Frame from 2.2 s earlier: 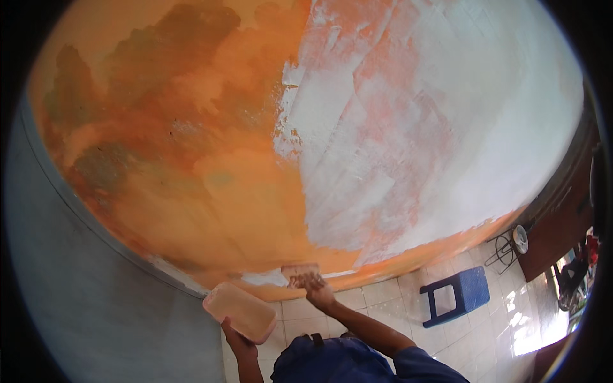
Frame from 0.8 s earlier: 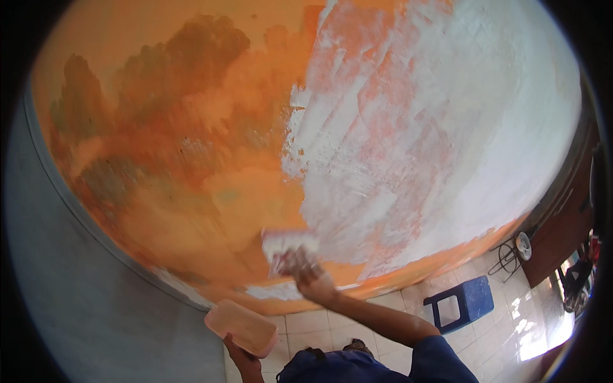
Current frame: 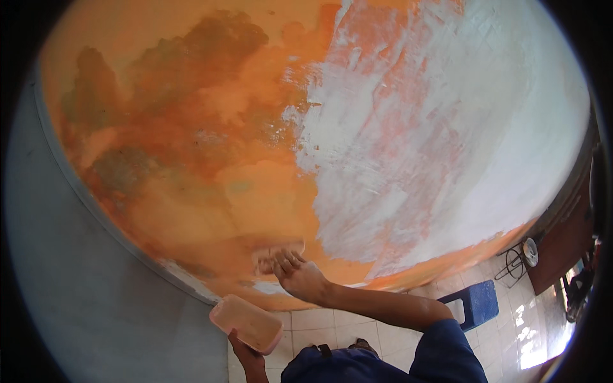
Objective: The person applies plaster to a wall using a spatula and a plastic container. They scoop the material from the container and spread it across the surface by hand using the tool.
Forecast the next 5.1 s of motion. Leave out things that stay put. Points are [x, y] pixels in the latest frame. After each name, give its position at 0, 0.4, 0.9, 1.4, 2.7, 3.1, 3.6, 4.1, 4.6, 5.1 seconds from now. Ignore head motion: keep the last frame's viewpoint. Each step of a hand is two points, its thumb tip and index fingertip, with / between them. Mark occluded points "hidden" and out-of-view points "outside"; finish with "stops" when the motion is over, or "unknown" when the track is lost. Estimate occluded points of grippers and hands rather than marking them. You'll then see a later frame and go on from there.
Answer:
red plaster spatula: [278, 257] [385, 86] [343, 92] [264, 231] [278, 146] [263, 221] [326, 126] [281, 84] [283, 119] [273, 238]
right hand: [284, 266]/[273, 248] [397, 135]/[388, 97] [372, 143]/[360, 99] [287, 257]/[272, 238] [314, 197]/[297, 160] [279, 250]/[267, 231] [344, 177]/[330, 149] [299, 147]/[282, 106] [316, 184]/[299, 161] [299, 263]/[283, 242]

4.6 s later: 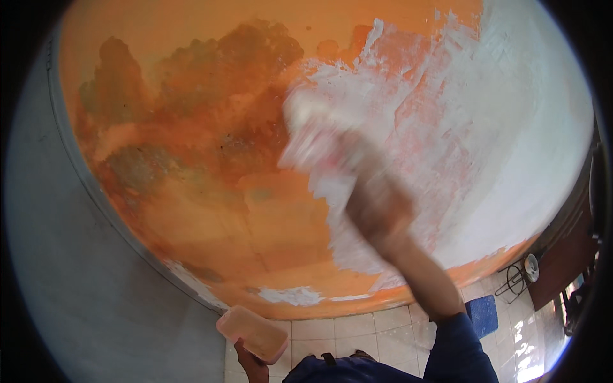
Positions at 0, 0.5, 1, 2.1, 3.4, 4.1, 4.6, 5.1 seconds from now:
pink plastic container: [253, 334] [256, 329] [260, 324] [344, 315] [347, 302] [348, 308] [349, 312] [347, 313]
red plaster spatula: [321, 131] [295, 247] [279, 243] [408, 286] [378, 293] [368, 302] [370, 311] [369, 314]
left hand: [239, 339]/[244, 327] [240, 334]/[247, 323] [246, 331]/[250, 320] [322, 324]/[335, 308] [340, 325]/[345, 298] [357, 331]/[346, 299] [355, 339]/[347, 299] [354, 342]/[347, 300]
right hand: [348, 197]/[335, 174] [319, 272]/[306, 251] [296, 271]/[282, 254] [418, 293]/[411, 287] [388, 301]/[389, 294] [372, 310]/[372, 307] [372, 321]/[374, 321] [372, 326]/[373, 328]

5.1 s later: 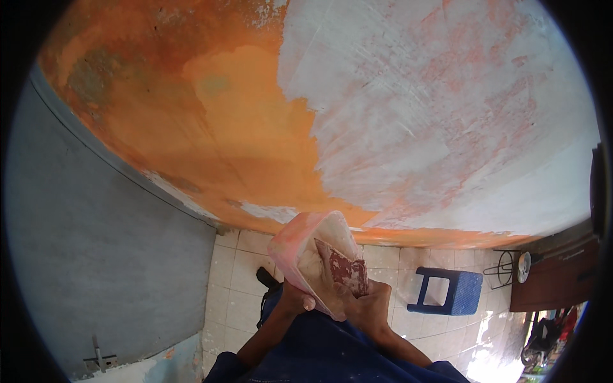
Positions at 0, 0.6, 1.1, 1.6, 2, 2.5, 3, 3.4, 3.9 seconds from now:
pink plastic container: [312, 262] [308, 259] [305, 258] [300, 260] [305, 259] [304, 263] [268, 247] [227, 242] [213, 238]
red plaster spatula: [342, 268] [341, 272] [342, 269] [374, 268] [377, 257] [371, 246] outside hidden [200, 26]
left hand: [309, 307]/[319, 243] [306, 308]/[313, 243] [305, 308]/[311, 242] [289, 302]/[312, 244] [277, 295]/[310, 247] [264, 284]/[297, 247] [215, 254]/[264, 225] [180, 244]/[228, 218] [168, 238]/[213, 216]
right hand: [341, 285]/[343, 286] [336, 289]/[336, 290] [332, 286]/[332, 285] [356, 290]/[362, 279] [370, 276]/[373, 267] [376, 266]/[366, 242] [340, 50]/outside unknown

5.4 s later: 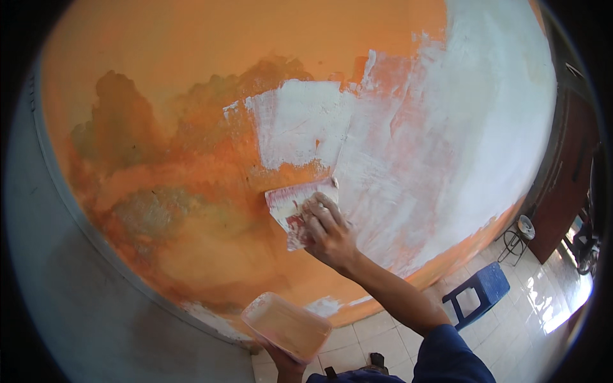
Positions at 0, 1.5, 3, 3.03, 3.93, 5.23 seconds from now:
pink plastic container: [287, 327] [306, 337] [282, 355] [282, 357] [270, 359] [266, 361]
red plaster spatula: [302, 211] [330, 95] [291, 190] [290, 197] [263, 233] [310, 244]
left hand: [255, 340]/[281, 316] [280, 350]/[294, 324] [257, 364]/[274, 343] [256, 366]/[273, 343] [243, 371]/[261, 345] [241, 371]/[259, 349]
right hand: [309, 226]/[307, 211] [331, 125]/[331, 97] [301, 210]/[289, 183] [298, 218]/[287, 191] [279, 250]/[263, 231] [311, 254]/[314, 233]

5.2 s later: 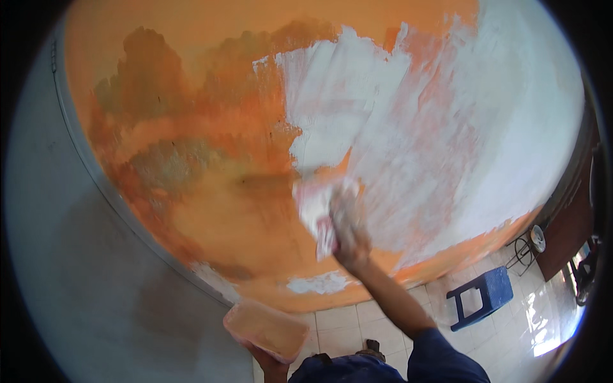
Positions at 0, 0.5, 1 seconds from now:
red plaster spatula: [326, 213] [288, 234] [341, 177]
right hand: [326, 223]/[331, 201] [293, 247]/[291, 225] [349, 201]/[343, 173]

